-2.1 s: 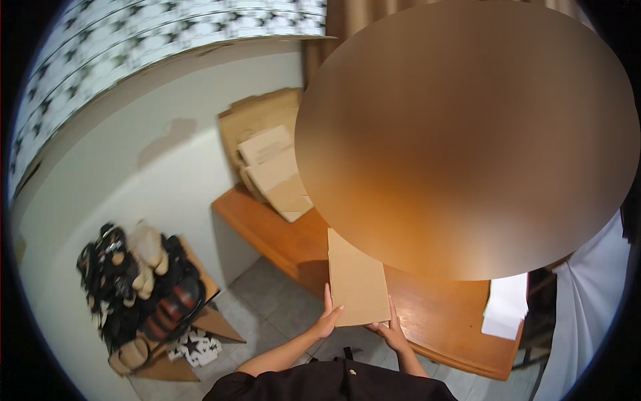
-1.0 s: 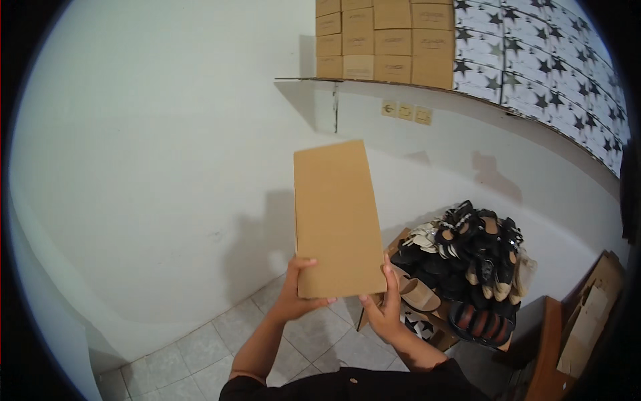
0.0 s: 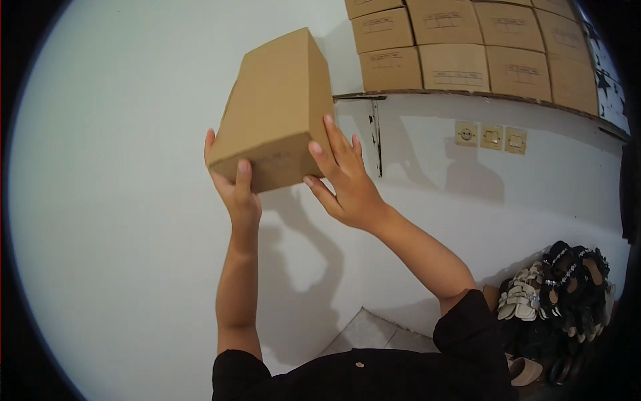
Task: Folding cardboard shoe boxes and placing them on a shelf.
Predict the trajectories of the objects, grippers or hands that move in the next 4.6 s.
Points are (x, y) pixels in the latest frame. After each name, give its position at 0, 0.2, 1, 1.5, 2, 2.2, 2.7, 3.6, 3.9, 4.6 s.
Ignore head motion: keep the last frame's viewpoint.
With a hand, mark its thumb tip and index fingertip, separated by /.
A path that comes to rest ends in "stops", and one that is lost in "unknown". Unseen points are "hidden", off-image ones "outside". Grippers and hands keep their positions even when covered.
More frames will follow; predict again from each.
closed brown cardboard shoe box: (272, 112) (282, 89) (335, 78) (335, 78) (335, 78) hidden hidden hidden hidden hidden
left hand: (243, 160)/(212, 134) (241, 105)/(228, 89) (322, 99)/(330, 96) (309, 199)/(311, 182) (434, 298)/(440, 287) (503, 330)/(509, 327) unknown
right hand: (309, 183)/(299, 145) (303, 138)/(285, 107) (342, 122)/(333, 100) (438, 234)/(452, 222) (533, 387)/(547, 381) unknown

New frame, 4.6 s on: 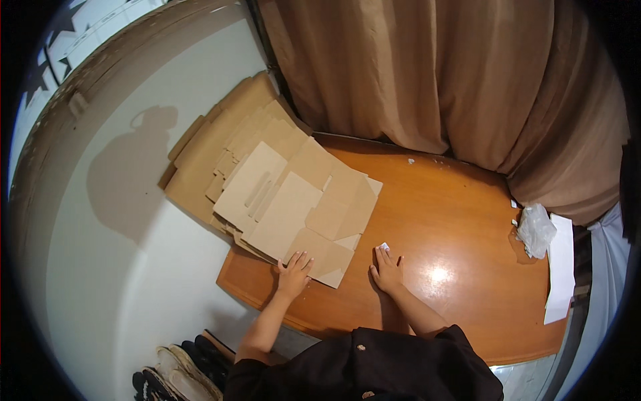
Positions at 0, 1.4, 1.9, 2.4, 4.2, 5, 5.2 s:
foldable cardboard shoe box blank: (298, 212) (474, 307) (477, 325) (475, 297) (481, 316) (452, 318) (447, 316)
small white silica gel packet: (385, 248) hidden (519, 274) stops
left hand: (308, 280)/(312, 261) (387, 291)/(396, 281) (395, 300)/(399, 280) (396, 292)/(391, 278) (422, 266)/(428, 257) (404, 284)/(412, 263) (407, 279)/(421, 268)
right hand: (373, 267)/(379, 249) (530, 301)/(516, 285) (525, 300)/(516, 285) (518, 302)/(517, 291) (535, 296)/(535, 281) (499, 302)/(496, 291) (494, 301)/(489, 293)

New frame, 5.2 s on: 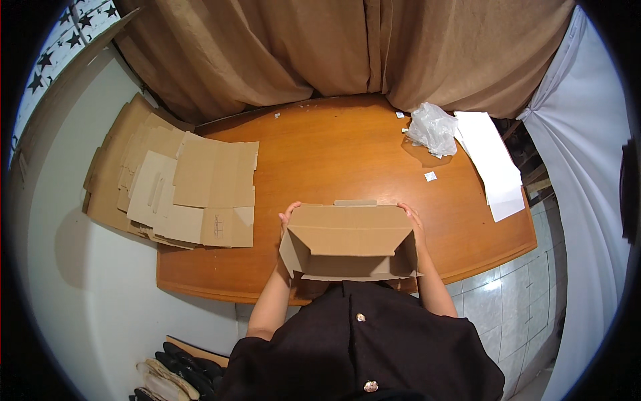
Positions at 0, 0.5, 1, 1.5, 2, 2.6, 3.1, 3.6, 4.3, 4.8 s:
foldable cardboard shoe box blank: (350, 241) (358, 238) (354, 234) (358, 233) (350, 228) (346, 226) (348, 225) (347, 224) (349, 231) (350, 229)
left hand: (281, 213)/(301, 202) (295, 214)/(313, 215) (283, 226)/(284, 216) (307, 246)/(305, 234) (299, 240)/(285, 216) (316, 248)/(321, 231) (318, 248)/(318, 230) (309, 214)/(298, 192) (317, 219)/(305, 197) (301, 203)/(309, 210)
right hand: (408, 212)/(400, 206) (407, 219)/(402, 221) (428, 208)/(430, 193) (418, 224)/(419, 208) (422, 227)/(426, 213) (384, 235)/(391, 215) (395, 230)/(406, 214) (385, 233)/(408, 205) (385, 226)/(402, 208) (410, 207)/(400, 215)

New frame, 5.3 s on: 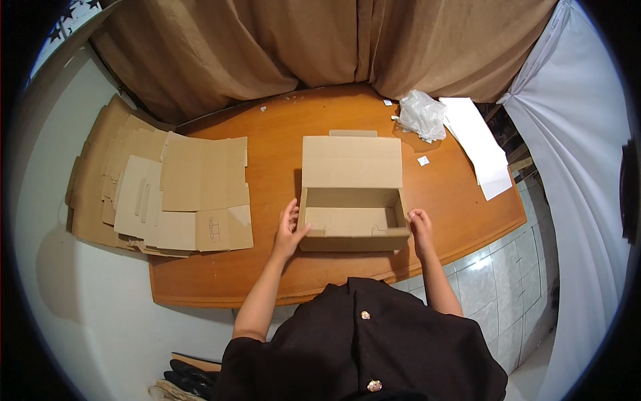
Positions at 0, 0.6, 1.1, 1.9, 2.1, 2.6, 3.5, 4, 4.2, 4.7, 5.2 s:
foldable cardboard shoe box blank: (354, 200) (353, 206) (353, 206) (362, 204) (373, 195) (385, 187) stops
white tissue paper sheet: (479, 146) (479, 146) (479, 146) (479, 146) (479, 146) (482, 174) (489, 200) (460, 138) (425, 126) (390, 181) (397, 198)
left hand: (309, 223)/(295, 200) (360, 241)/(373, 222) (359, 245)/(369, 226) (358, 244)/(346, 221) (378, 208)/(365, 199) (436, 186)/(432, 178) (471, 213)/(476, 209) (443, 124)/(440, 116) (410, 130)/(414, 122) (354, 221)/(365, 212) (393, 204)/(403, 189)
right hand: (412, 214)/(410, 214) (405, 231)/(408, 211) (403, 231)/(409, 213) (412, 226)/(414, 204) (448, 195)/(454, 186) (465, 225)/(473, 213) (519, 215)/(521, 207) (500, 173)/(500, 157) (479, 168)/(480, 165) (439, 222)/(437, 219) (440, 236)/(438, 232)

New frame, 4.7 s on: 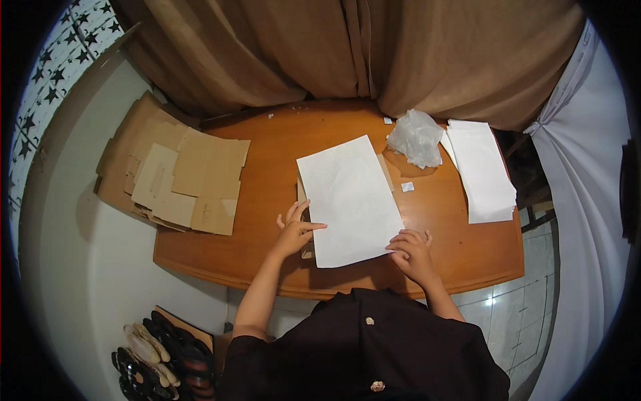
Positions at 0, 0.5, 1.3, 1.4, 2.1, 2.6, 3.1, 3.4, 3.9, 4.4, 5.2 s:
white tissue paper sheet: (350, 203) (351, 221) (354, 217) (354, 218) (345, 225) (346, 229) (345, 230) (347, 229) (347, 224) stops
left hand: (312, 234)/(323, 228) (348, 226)/(363, 213) (361, 249)/(375, 240) (359, 248)/(373, 241) (334, 249)/(342, 232) (328, 248)/(318, 248) (310, 244)/(309, 243) (310, 243)/(310, 242) (348, 240)/(347, 244) (332, 246)/(331, 244) (335, 227)/(338, 210)
right hand: (392, 255)/(390, 252) (389, 270)/(387, 265) (382, 262)/(382, 255) (382, 261)/(382, 253) (376, 259)/(374, 250) (375, 259)/(375, 255) (374, 262)/(374, 259) (374, 261)/(373, 258) (373, 250)/(375, 247) (366, 244)/(370, 236) (369, 229)/(372, 228)

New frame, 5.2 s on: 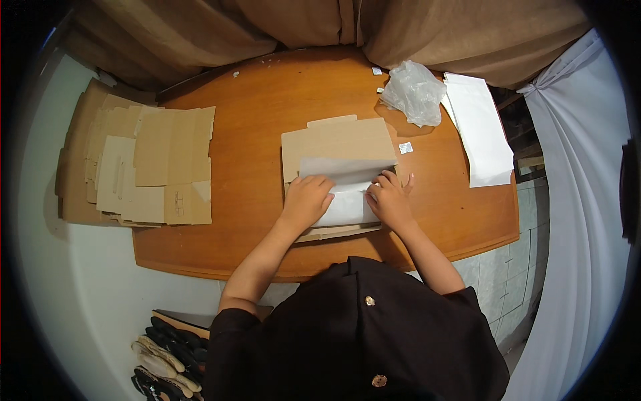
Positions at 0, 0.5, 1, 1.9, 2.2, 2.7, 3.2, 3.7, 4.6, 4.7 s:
foldable cardboard shoe box blank: (340, 180) (340, 180) (340, 180) (340, 180) (340, 180) (340, 180) (340, 180) (339, 180) (349, 203) (350, 204)
white tissue paper sheet: (347, 194) (340, 203) (338, 205) (336, 203) (334, 205) (343, 202) (344, 209) (344, 209) (344, 209) hidden
small white silica gel packet: (406, 147) (406, 147) (406, 147) (406, 147) (406, 147) (406, 147) (416, 160) (335, 204) hidden hidden
left hand: (332, 202)/(332, 182) (320, 188)/(326, 183) (297, 191)/(301, 186) (294, 193)/(305, 173) (304, 212)/(312, 189) (337, 226)/(332, 203) (332, 215)/(318, 201) (315, 210)/(309, 192) (304, 238)/(265, 210) (312, 241)/(269, 204)
right hand: (368, 198)/(371, 196) (367, 195)/(369, 191) (382, 193)/(380, 190) (375, 195)/(375, 193) (367, 210)/(366, 211) (405, 150)/(409, 139) (416, 167)/(419, 162) (382, 183)/(388, 159) (387, 209)/(425, 170) (381, 221)/(421, 184)

